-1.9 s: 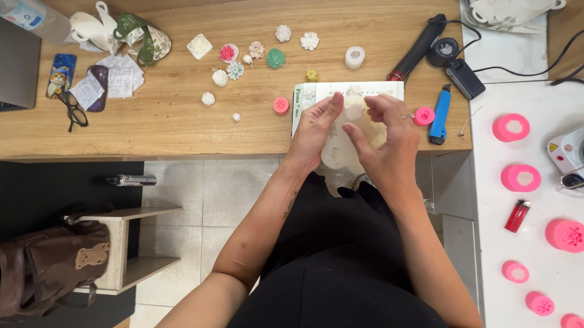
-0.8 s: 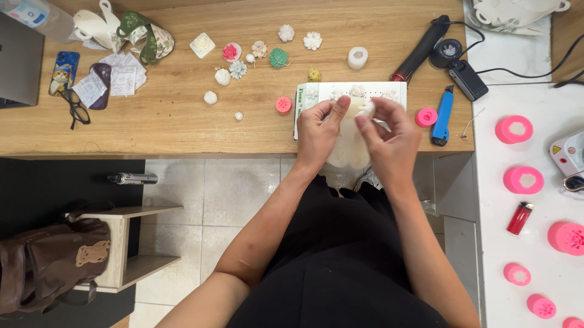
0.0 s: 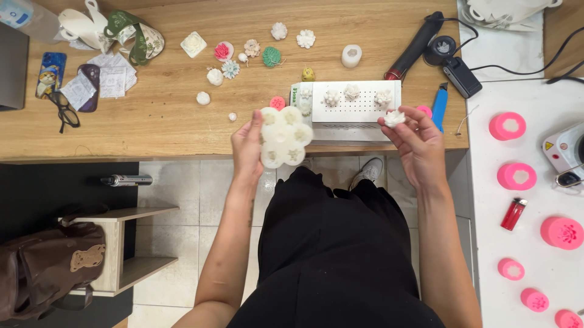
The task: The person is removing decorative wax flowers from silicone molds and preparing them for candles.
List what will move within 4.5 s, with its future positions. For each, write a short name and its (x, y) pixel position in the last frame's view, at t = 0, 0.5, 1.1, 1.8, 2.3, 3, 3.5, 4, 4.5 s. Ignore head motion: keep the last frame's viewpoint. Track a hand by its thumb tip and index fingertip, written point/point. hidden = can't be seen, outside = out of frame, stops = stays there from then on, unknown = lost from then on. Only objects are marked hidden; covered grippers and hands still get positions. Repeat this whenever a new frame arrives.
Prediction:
translucent flower-shaped silicone mold: (283, 137) (280, 134) (301, 121) (328, 120) (321, 122) (323, 119) (326, 122) (295, 130) (277, 131)
white petaled wax flower: (394, 118) (350, 112) (343, 110) stops
small round white wax flower: hidden hidden hidden (335, 122) (335, 124) (338, 119) (340, 121) (385, 112) (358, 113)
left hand: (257, 113)/(273, 117) (254, 113)/(270, 118) (269, 106)/(290, 104) (319, 116)/(328, 108) (311, 111)/(327, 110) (311, 106)/(328, 104) (313, 109)/(325, 106) (276, 119)/(289, 117) (258, 122)/(271, 119)
right hand: (401, 123)/(401, 107) (339, 115)/(347, 102) (340, 121)/(346, 105) (326, 136)/(343, 115) (325, 136)/(340, 112) (324, 136)/(343, 110) (338, 123)/(344, 108) (389, 108)/(386, 105) (363, 109)/(368, 103)

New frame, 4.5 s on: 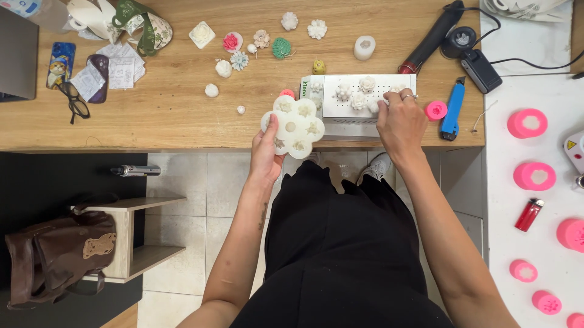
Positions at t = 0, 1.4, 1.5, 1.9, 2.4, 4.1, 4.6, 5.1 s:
translucent flower-shaped silicone mold: (292, 126) outside outside outside outside outside outside hidden
small round white wax flower: (374, 107) (392, 111) stops
left hand: (271, 116)/(284, 113) (416, 157)/(418, 157) (408, 158)/(409, 155) (382, 162)/(384, 160) (514, 133)/(537, 142) (315, 99)/(333, 99) (315, 103)/(325, 122) (419, 193)/(454, 117)
right hand: (380, 103)/(385, 96) outside outside outside (554, 184)/outside outside (532, 139)/(559, 108) (467, 96)/(430, 70)

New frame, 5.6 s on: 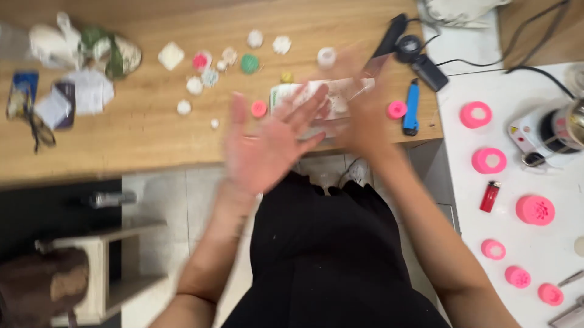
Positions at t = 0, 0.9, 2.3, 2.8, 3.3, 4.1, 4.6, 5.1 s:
left hand: (243, 104)/(302, 79) (241, 198)/(238, 188) (396, 109)/(432, 106) (330, 103)/(314, 73) (307, 100)/(304, 91) (281, 126)/(274, 124) (304, 103)/(292, 84) (319, 95)/(309, 71)
right hand: (339, 115)/(343, 76) (418, 130)/(418, 115) (406, 125)/(421, 90) (393, 156)/(357, 157) (378, 169)/(368, 164) (401, 157)/(400, 145) (436, 80)/(437, 66) (380, 92)/(376, 61)

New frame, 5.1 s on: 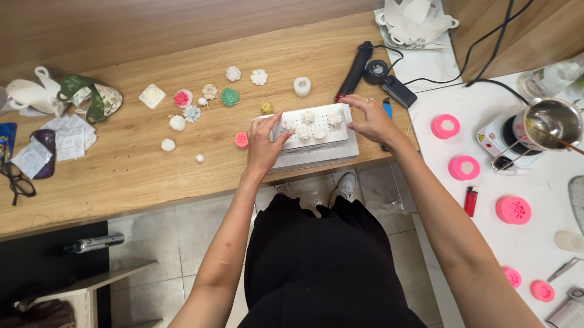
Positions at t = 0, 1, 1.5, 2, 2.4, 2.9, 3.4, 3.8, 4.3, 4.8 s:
white layered wax flower: (334, 119) (328, 120) (279, 135) (281, 144) (271, 151) (302, 130) (296, 133) (296, 137) (296, 139) (303, 133)
dark handheld fan: (390, 84) (390, 84) (390, 84) (391, 84) (399, 78) (362, 128) (377, 135) (387, 138) (375, 139) (365, 146)
left hand: (292, 135)/(280, 113) (310, 111)/(331, 112) (260, 134)/(280, 129) (258, 144)/(278, 137) (252, 151)/(270, 143) (290, 135)/(297, 119) (283, 135)/(291, 120) (283, 137)/(293, 124) (286, 139)/(293, 125) (293, 136)/(298, 120)
right hand: (348, 128)/(340, 101) (372, 95)/(378, 78) (378, 89)/(384, 77) (388, 98)/(400, 79) (393, 90)/(404, 85) (352, 152)/(352, 127) (373, 161)/(359, 133) (385, 164)/(374, 137) (370, 166)/(367, 135) (357, 173)/(353, 145)

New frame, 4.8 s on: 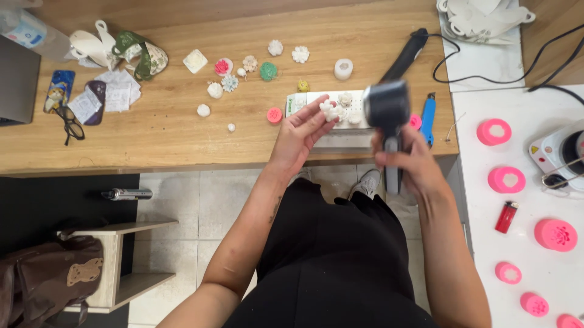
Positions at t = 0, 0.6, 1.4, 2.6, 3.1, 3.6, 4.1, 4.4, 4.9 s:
white layered wax flower: (329, 110) (330, 112) (327, 104) (329, 112) (331, 112) (332, 108) (340, 106) (341, 110) (335, 99)
dark handheld fan: (391, 131) (386, 137) (392, 120) (399, 122) (398, 123) (371, 148) (362, 155) (357, 159) (366, 144)
left hand: (319, 112)/(326, 97) (321, 115)/(324, 95) (316, 106)/(329, 92) (316, 108)/(326, 105) (319, 109)/(329, 104) (327, 107)/(333, 86) (342, 115)/(347, 81) (340, 123)/(352, 88) (335, 106)/(338, 86)
right hand: (377, 157)/(378, 129) (383, 124)/(374, 125) (371, 118)/(371, 101) (387, 120)/(389, 91) (392, 106)/(404, 73) (380, 112)/(356, 121) (366, 120)/(344, 126) (362, 118)/(339, 126) (370, 109)/(345, 118)

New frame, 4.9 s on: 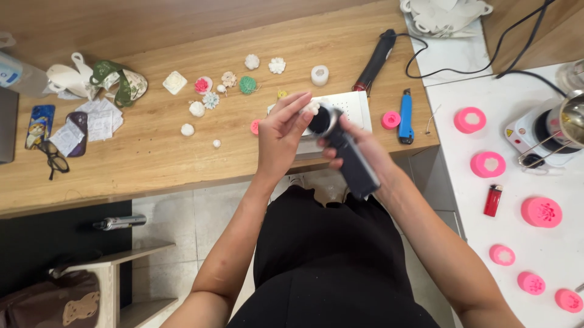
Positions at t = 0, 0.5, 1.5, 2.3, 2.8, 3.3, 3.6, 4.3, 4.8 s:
white layered wax flower: (310, 108) (294, 112) (294, 128) (302, 114) (348, 107) (357, 109) (357, 110) (351, 110) (340, 109)
dark handheld fan: (343, 148) (365, 133) (431, 92) (397, 64) stops
left hand: (311, 114)/(312, 94) (280, 108)/(291, 100) (293, 121)/(294, 122) (306, 123)/(300, 109) (351, 116)/(348, 99) (351, 107)/(354, 100) (351, 108)/(353, 100) (298, 116)/(299, 116) (264, 99)/(313, 73)
right hand: (347, 113)/(324, 124) (369, 103)/(349, 116) (432, 85)/(437, 82) (393, 74)/(396, 62) (353, 102)/(351, 99) (359, 100)/(356, 100) (357, 101)/(356, 100) (351, 102)/(354, 96) (309, 136)/(309, 99)

